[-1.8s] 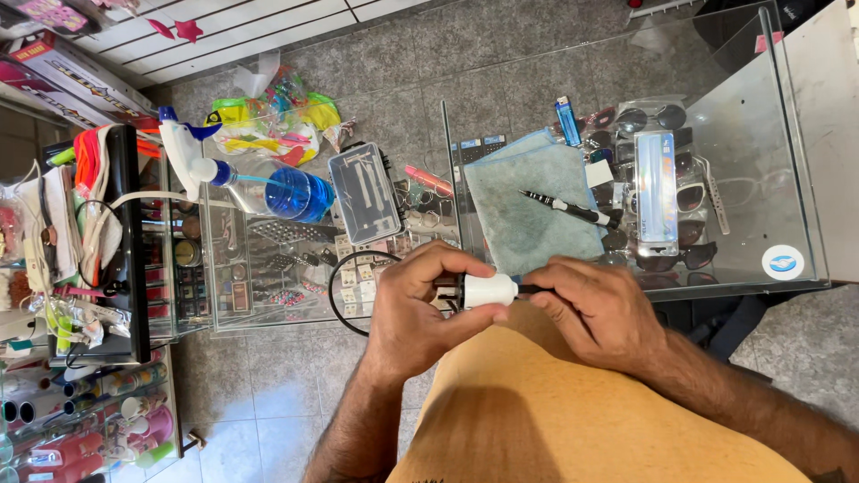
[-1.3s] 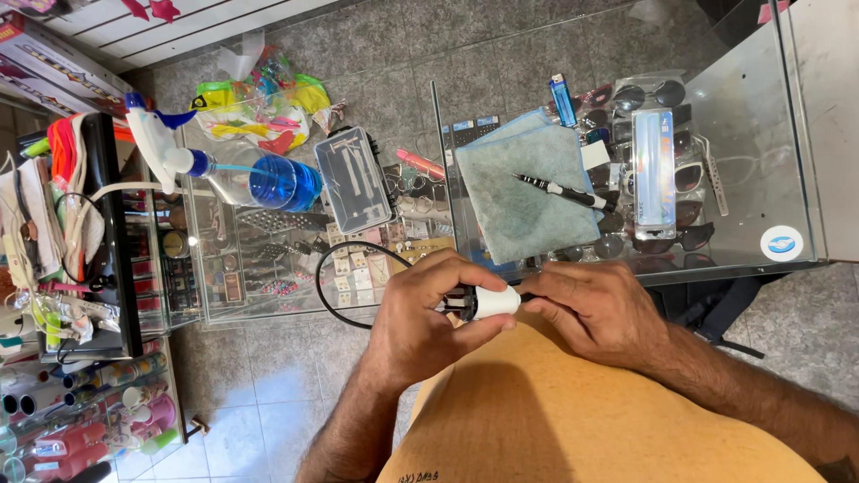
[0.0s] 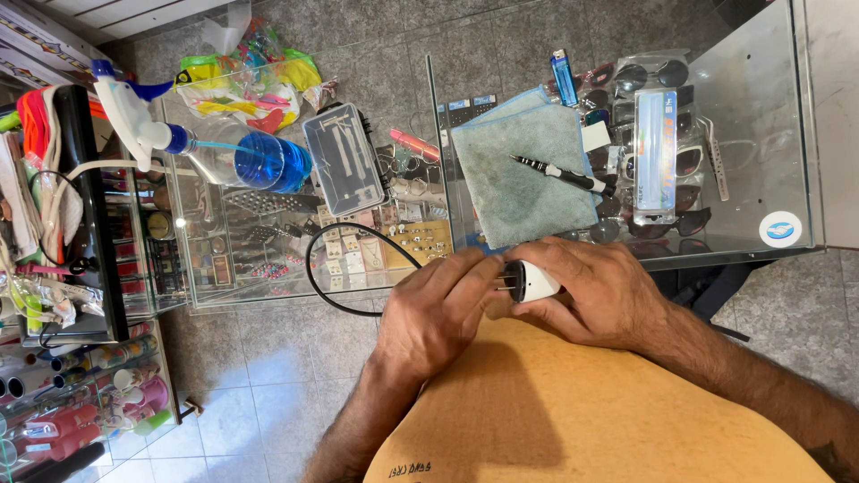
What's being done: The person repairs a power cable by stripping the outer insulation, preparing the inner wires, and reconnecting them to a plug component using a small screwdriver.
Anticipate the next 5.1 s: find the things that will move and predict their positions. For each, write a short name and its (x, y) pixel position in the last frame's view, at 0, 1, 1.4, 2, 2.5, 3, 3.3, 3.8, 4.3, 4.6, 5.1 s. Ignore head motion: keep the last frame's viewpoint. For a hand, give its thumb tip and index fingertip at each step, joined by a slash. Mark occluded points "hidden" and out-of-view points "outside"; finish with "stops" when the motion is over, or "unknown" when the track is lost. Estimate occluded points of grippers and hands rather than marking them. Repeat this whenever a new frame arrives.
white plug cover: (538, 282) (541, 272) (535, 268) (540, 267) (541, 269) (544, 272) (548, 278) (555, 287) (552, 292) (555, 289) (565, 280)
black pronged plug insert: (514, 280) (521, 269) (517, 263) (523, 262) (522, 264) (520, 273) (526, 281) (531, 295) (527, 300) (527, 300) (515, 290)
left hand: (508, 290)/(501, 262) (519, 265)/(512, 267) (507, 257)/(496, 263) (503, 257)/(503, 257) (520, 277)/(510, 247) (533, 315)/(534, 237) (533, 298)/(540, 254) (537, 310)/(545, 274) (538, 313)/(537, 277) (534, 309)/(530, 280) (523, 299)/(516, 274)
right hand: (509, 309)/(510, 251) (510, 299)/(513, 244) (510, 288)/(521, 242) (515, 285)/(520, 237) (509, 296)/(517, 238) (531, 272)/(515, 268) (528, 266)/(522, 288) (529, 289)/(549, 304) (527, 297)/(559, 307) (537, 290)/(557, 305) (553, 286)/(561, 294)

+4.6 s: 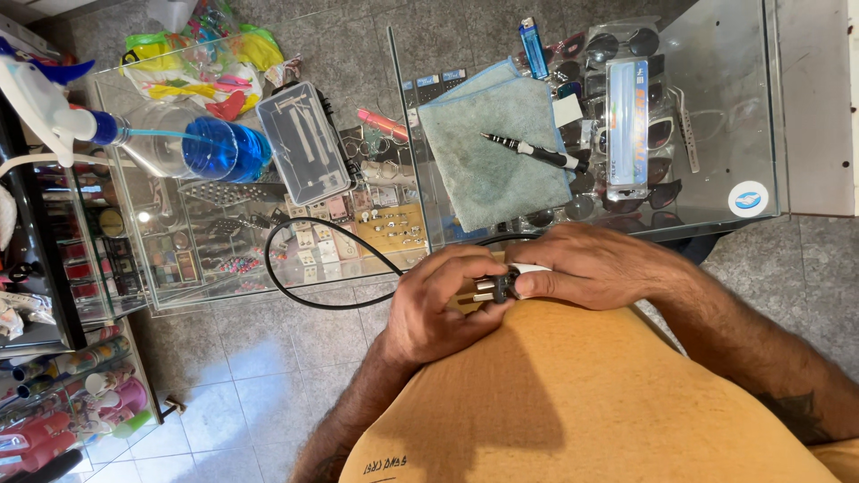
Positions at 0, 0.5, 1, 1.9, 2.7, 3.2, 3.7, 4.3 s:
white plug cover: (530, 274) (540, 264) (546, 253) (513, 267) (510, 284) (521, 227) stops
black pronged plug insert: (502, 287) (489, 278) (473, 270) (438, 265) (431, 260) (443, 248) (443, 245) (442, 240)
left hand: (509, 295)/(504, 267) (497, 286)/(489, 261) (469, 280)/(465, 265) (456, 287)/(428, 275) (447, 277)/(409, 266) (454, 273)/(423, 224) (412, 214)/(435, 236) (411, 204)/(444, 225)
right hand: (512, 276)/(533, 289) (528, 271)/(536, 277) (538, 282)/(537, 254) (490, 284)/(477, 249) (483, 292)/(478, 265) (496, 256)/(481, 229) (485, 233)/(483, 231) (488, 229)/(484, 237)

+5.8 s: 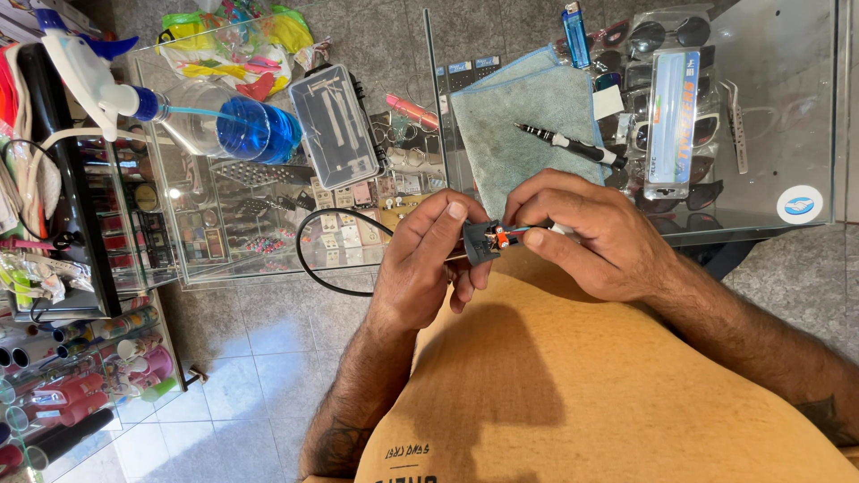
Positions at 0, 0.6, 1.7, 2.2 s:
black power cable: (297, 243) (299, 241) (299, 266) (440, 273)
white plug cover: (558, 229) (563, 242) (518, 244) (478, 256)
black pronged plug insert: (482, 241) (479, 237) (435, 242) hidden
left hand: (453, 203)/(486, 222) (452, 212)/(486, 214) (483, 242)/(491, 240) (397, 269)/(416, 261)
right hand: (526, 230)/(517, 239) (524, 238)/(523, 242) (524, 233)/(493, 233) (516, 283)/(426, 215)

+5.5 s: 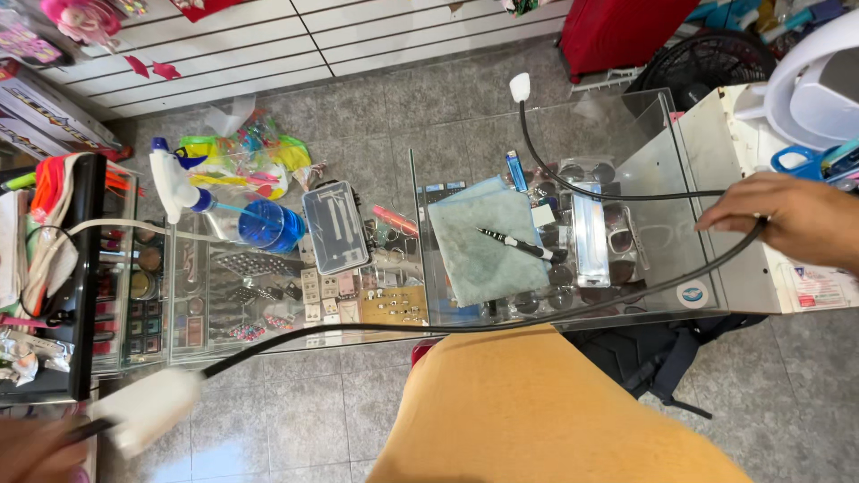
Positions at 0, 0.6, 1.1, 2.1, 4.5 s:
black power cable: (591, 311) (657, 241) (685, 230) (553, 214) (453, 249)
white plug cover: (150, 407) (379, 349) (462, 311) (481, 311) (215, 388)
left hand: (126, 401)/(84, 466) (358, 343)/(357, 352) (443, 299)/(441, 307) (454, 315)/(452, 317) (193, 404)/(191, 418)
right hand: (721, 227)/(699, 226) (645, 288)/(644, 289) (453, 338)/(439, 300) (469, 331)/(460, 304) unknown

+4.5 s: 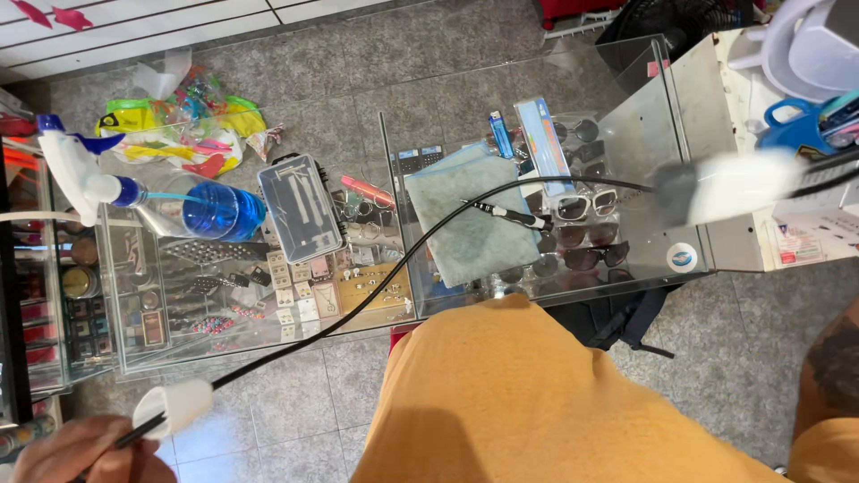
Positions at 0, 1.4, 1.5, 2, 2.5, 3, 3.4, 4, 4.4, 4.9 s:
black power cable: (436, 225) (501, 99) (505, 98) (433, 140) (422, 133) (445, 129) (420, 140) (402, 148) stops
white plug cover: (176, 407) (312, 389) (312, 392) (298, 408) (311, 375) (387, 356) (384, 344) (398, 335) (398, 338) (398, 343)
black pronged plug insert: hidden hidden (234, 429) (218, 453) (289, 393) (347, 345) (329, 333) (338, 339) stops
blue tweezers package: (544, 146) (544, 146) (544, 146) (506, 19) (355, 218) (341, 233) stops
left hand: (151, 429)/(150, 445) (282, 413)/(273, 413) (282, 415)/(273, 414) (265, 429)/(265, 432) (298, 385)/(294, 392) (367, 349)/(342, 320) (341, 355)/(324, 313) (337, 363)/(342, 310) (326, 359)/(343, 305) (320, 355)/(348, 304)

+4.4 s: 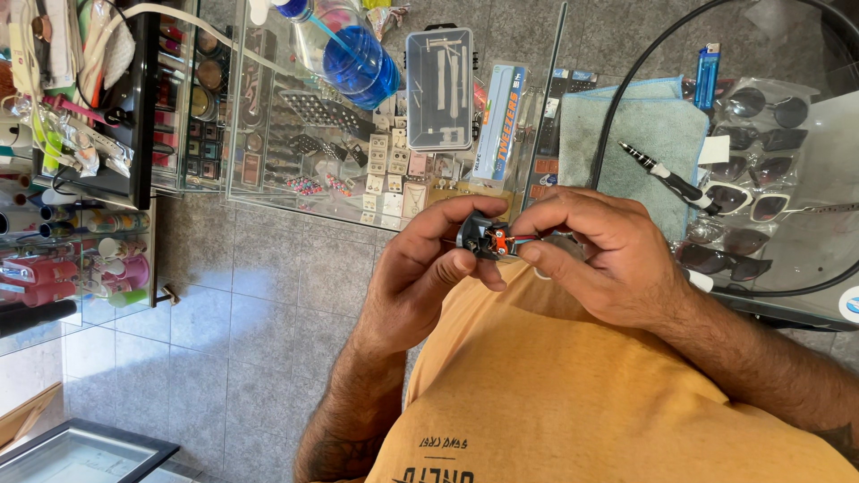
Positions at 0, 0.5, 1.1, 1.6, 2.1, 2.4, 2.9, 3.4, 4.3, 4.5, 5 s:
black power cable: (685, 17) (684, 23) (684, 28) (684, 27) (681, 28) (679, 27) (673, 28) (673, 33) (655, 33) (643, 37) (629, 35)
white plug cover: (553, 258) (553, 263) (540, 259) (542, 256) (551, 264) (552, 260) (562, 263) (572, 267) (553, 255) (545, 246) (527, 227)
black pronged plug insert: (479, 235) (479, 237) (499, 248) (499, 246) (488, 235) (490, 230) (495, 229) (506, 233) (494, 219) (489, 209) (482, 186)
left hand: (473, 249)/(495, 201) (465, 244)/(497, 202) (496, 268)/(504, 219) (501, 270)/(504, 218) (467, 226)/(515, 205) (466, 220)/(516, 202) (488, 245)/(497, 201) (505, 250)/(507, 201) (487, 234)/(495, 191) (477, 218)/(496, 185) (470, 191)/(495, 164)
right hand: (523, 244)/(516, 238) (521, 250)/(514, 243) (534, 242)/(523, 252) (538, 245)/(528, 249) (526, 248)/(518, 247) (530, 236)/(519, 244) (526, 233)/(530, 225) (540, 241)/(543, 238) (533, 220)/(525, 207) (531, 208)/(521, 197) (526, 182)/(523, 176)

